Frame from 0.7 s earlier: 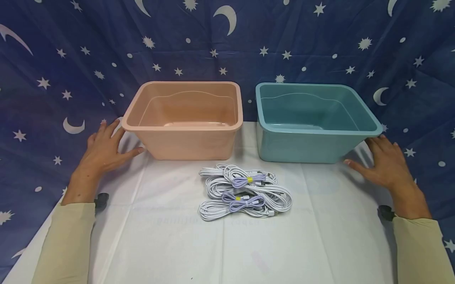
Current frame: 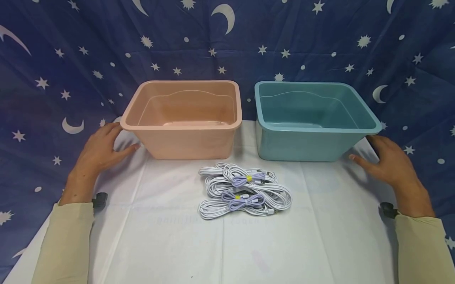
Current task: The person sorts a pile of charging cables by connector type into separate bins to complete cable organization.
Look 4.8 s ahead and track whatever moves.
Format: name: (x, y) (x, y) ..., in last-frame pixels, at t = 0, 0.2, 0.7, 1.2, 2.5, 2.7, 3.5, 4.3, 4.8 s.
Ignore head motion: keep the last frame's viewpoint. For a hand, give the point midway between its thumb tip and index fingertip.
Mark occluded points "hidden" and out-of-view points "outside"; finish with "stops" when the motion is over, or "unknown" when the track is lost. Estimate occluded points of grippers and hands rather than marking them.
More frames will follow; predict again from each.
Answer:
left hand: (132, 133) (132, 132) (129, 128) (128, 123) (149, 125) (154, 127) (160, 129) stops
right hand: (356, 140) (355, 142) (369, 143) (375, 135) (307, 146) (294, 153) (252, 175) (248, 181) (246, 172)

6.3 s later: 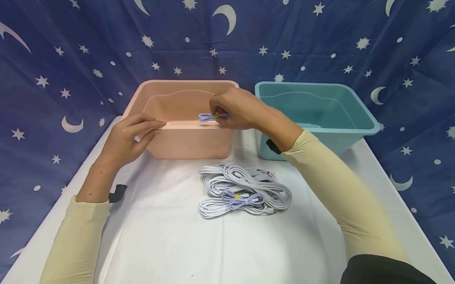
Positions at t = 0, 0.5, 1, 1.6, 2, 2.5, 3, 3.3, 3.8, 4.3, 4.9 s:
small purple bow-shaped cable bundle: (246, 202) (246, 202) (246, 202) (246, 202) (246, 202) (246, 202) (244, 204) (243, 203) (244, 203) (241, 201) (239, 188)
right hand: (218, 117) (214, 116) (218, 122) (233, 147) (239, 169) (244, 195) (244, 202) (245, 201) (244, 201) (244, 198) (241, 186)

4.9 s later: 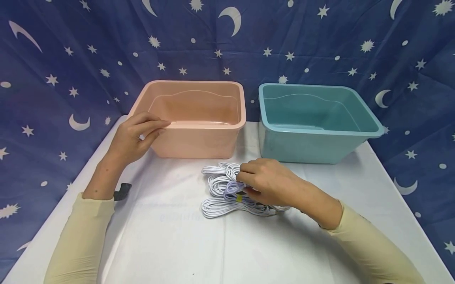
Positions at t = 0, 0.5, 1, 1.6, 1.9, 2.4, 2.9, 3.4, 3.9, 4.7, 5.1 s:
small purple bow-shaped cable bundle: (242, 187) (236, 164) (224, 135) (213, 117) (211, 117) hidden hidden hidden hidden hidden hidden
right hand: (244, 185) (236, 165) (225, 136) (213, 118) (210, 118) (212, 118) (218, 125) (228, 143) (233, 170) (238, 197) (238, 197)

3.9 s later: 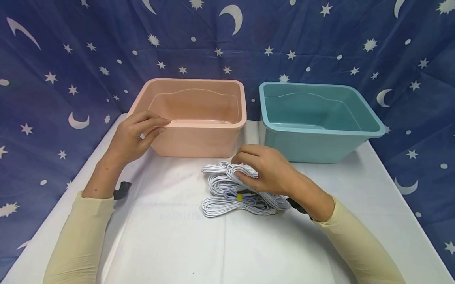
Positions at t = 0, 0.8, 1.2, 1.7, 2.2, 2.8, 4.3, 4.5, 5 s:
small purple coiled cable with yellow tie: (240, 197) (240, 197) (233, 197) (232, 196) (231, 196) (231, 195) hidden hidden (223, 153)
right hand: (234, 170) (238, 197) (238, 197) (240, 197) (238, 195) (240, 197) (236, 183) (235, 176) (229, 150)

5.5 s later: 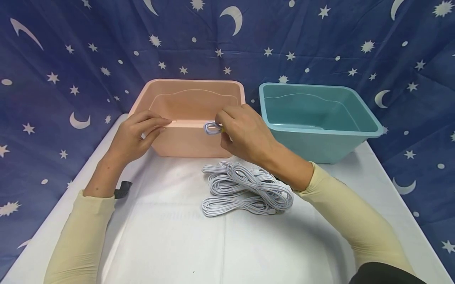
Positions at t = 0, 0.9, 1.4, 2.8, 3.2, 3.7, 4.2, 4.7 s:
left hand: (166, 126) (166, 126) (167, 126) (184, 124) (203, 125) (230, 125) (256, 125) (269, 126)
right hand: (224, 127) (220, 116) (224, 122) (257, 162) (258, 173) (254, 183) (257, 184) (263, 186)

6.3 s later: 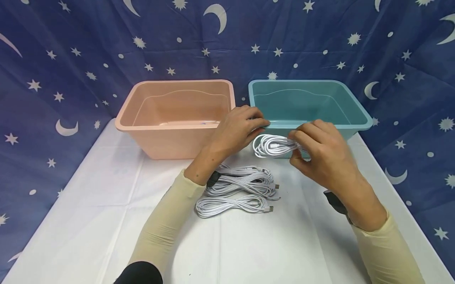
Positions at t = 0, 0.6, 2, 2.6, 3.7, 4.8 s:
large white coiled cable: (288, 146) (299, 120) hidden hidden hidden hidden
right hand: (294, 144) (303, 119) (306, 112) (296, 127) (253, 163) (239, 182)

